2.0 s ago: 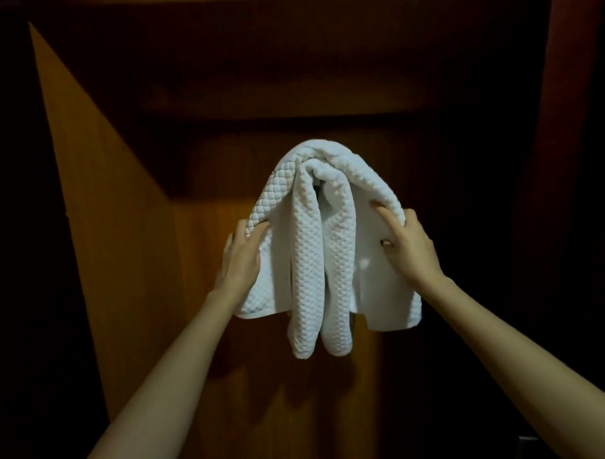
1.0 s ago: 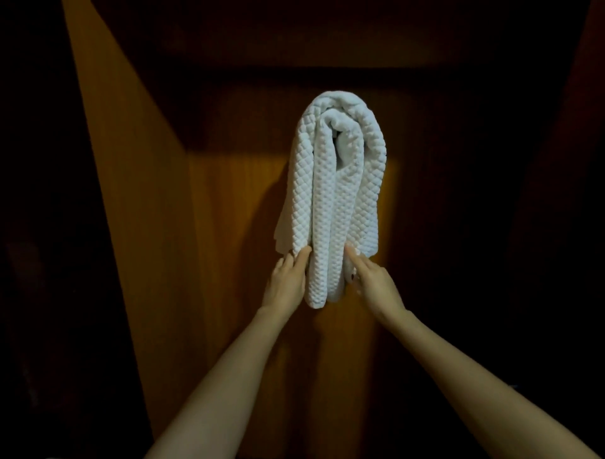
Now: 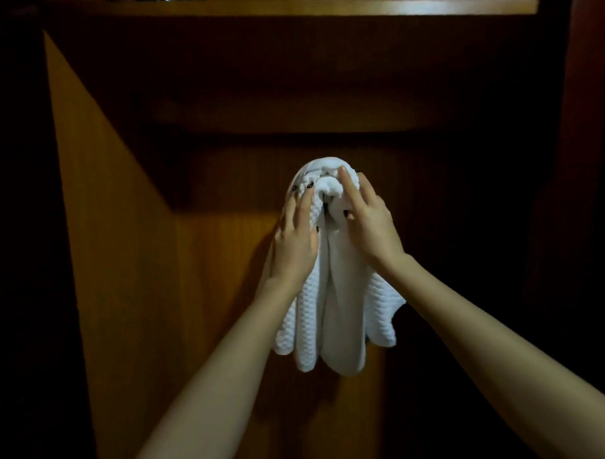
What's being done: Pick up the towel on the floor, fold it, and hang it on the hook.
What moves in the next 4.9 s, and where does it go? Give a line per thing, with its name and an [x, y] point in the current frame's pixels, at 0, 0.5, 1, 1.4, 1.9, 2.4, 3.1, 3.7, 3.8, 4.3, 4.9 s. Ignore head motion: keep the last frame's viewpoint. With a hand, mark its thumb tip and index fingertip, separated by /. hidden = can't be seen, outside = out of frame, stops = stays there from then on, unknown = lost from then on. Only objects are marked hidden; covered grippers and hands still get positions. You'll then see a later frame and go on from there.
white waffle-textured towel: [286, 317] [301, 258] [335, 311] stops
left hand: [314, 228]/[308, 186] [317, 294]/[302, 251] outside unknown
right hand: [350, 212]/[342, 169] [373, 308]/[377, 249] outside unknown

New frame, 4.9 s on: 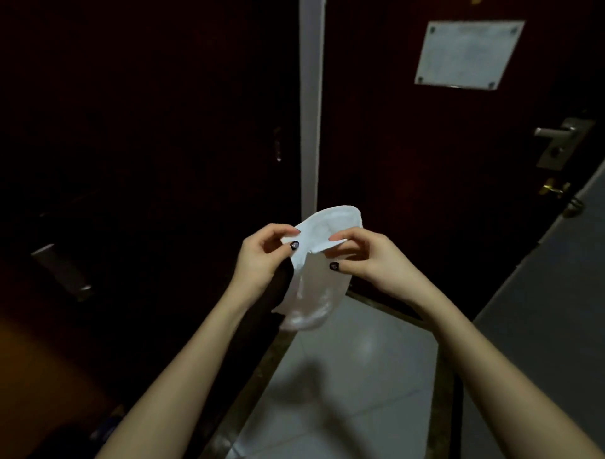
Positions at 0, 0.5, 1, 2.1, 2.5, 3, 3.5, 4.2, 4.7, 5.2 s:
small white washcloth with logo: [317, 274] [138, 356] outside outside outside outside outside outside outside outside
left hand: [295, 245]/[299, 233] [118, 260]/[120, 243] outside outside outside outside outside outside outside outside
right hand: [333, 267]/[328, 247] [138, 259]/[145, 260] outside outside outside outside outside outside outside outside

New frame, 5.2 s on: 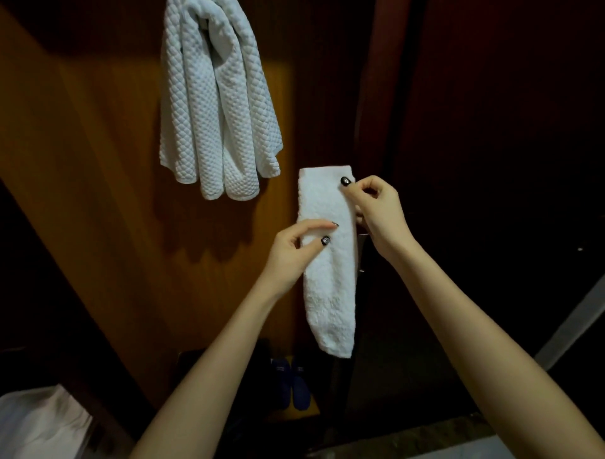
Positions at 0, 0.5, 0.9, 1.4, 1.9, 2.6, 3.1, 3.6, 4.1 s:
small white washcloth with logo: [329, 259] [320, 232] [329, 233] [321, 235] [341, 253] [325, 231] [340, 210] [304, 139] [235, 29]
left hand: [326, 239]/[335, 224] [309, 200]/[309, 178] [315, 201]/[305, 175] [313, 191]/[299, 167] [322, 224]/[319, 201] [299, 207]/[285, 183] [290, 196]/[268, 173] [223, 124]/[201, 98] [132, 29]/outside
right hand: [341, 183]/[350, 195] [333, 241]/[332, 243] [342, 237]/[350, 238] [334, 250]/[328, 260] [337, 245]/[358, 253] [360, 247]/[368, 267] [400, 219]/[410, 224] [395, 141]/[377, 133] [327, 22]/[314, 6]

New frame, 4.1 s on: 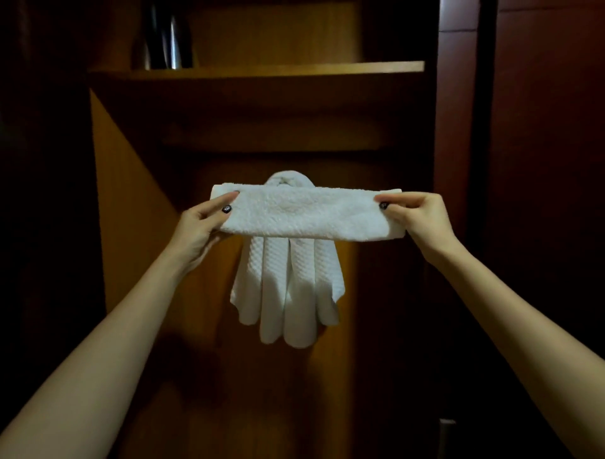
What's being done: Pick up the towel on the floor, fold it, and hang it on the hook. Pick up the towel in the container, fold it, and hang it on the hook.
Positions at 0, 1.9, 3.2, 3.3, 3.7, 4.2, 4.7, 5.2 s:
small white washcloth with logo: [307, 213] [287, 192] stops
left hand: [231, 214]/[235, 192] [263, 169]/[273, 176] outside outside outside outside outside outside
right hand: [387, 207]/[375, 197] [315, 160]/[304, 171] outside outside outside outside outside outside

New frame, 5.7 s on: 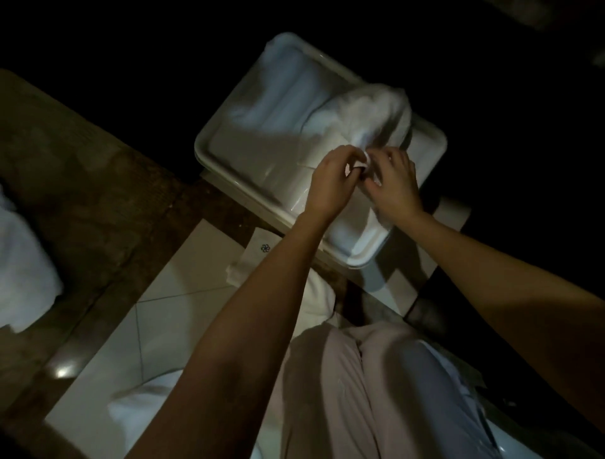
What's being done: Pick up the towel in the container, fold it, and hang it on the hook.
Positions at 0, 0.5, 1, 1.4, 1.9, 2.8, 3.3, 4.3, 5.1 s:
small white washcloth with blue label: [357, 128] [423, 164] hidden hidden hidden hidden hidden hidden hidden
left hand: [356, 169]/[362, 163] outside unknown
right hand: [365, 177]/[368, 154] outside unknown

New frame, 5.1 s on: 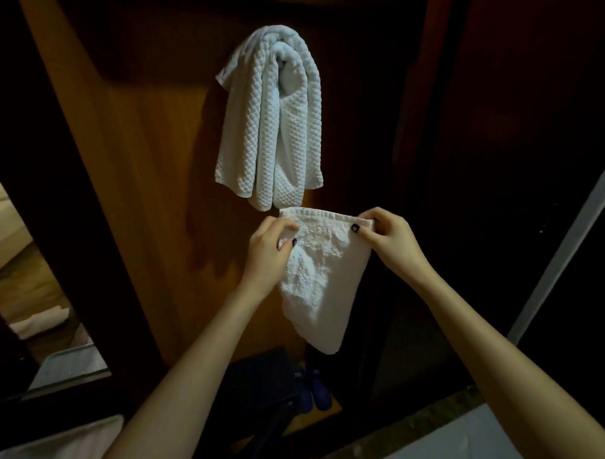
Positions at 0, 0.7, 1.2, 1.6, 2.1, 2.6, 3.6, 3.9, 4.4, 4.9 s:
small white washcloth with blue label: [323, 274] [329, 278] [323, 294] [317, 283] [333, 303] [342, 291] [332, 299] [332, 305] [341, 275] [341, 230]
left hand: [285, 238]/[295, 226] [301, 225]/[302, 206] [297, 223]/[304, 219] [297, 220]/[305, 217] [314, 226]/[318, 227] [339, 238]/[339, 213] [325, 233]/[323, 230] [324, 223]/[319, 220] [333, 242]/[340, 223] [329, 191]/[329, 174]
right hand: [355, 223]/[353, 221] [359, 225]/[362, 228] [350, 242]/[355, 229] [336, 253]/[333, 251] [336, 246]/[325, 238] [335, 239]/[337, 233] [346, 237]/[347, 234] [346, 228]/[347, 227] [345, 201]/[352, 204] [354, 240]/[351, 244]

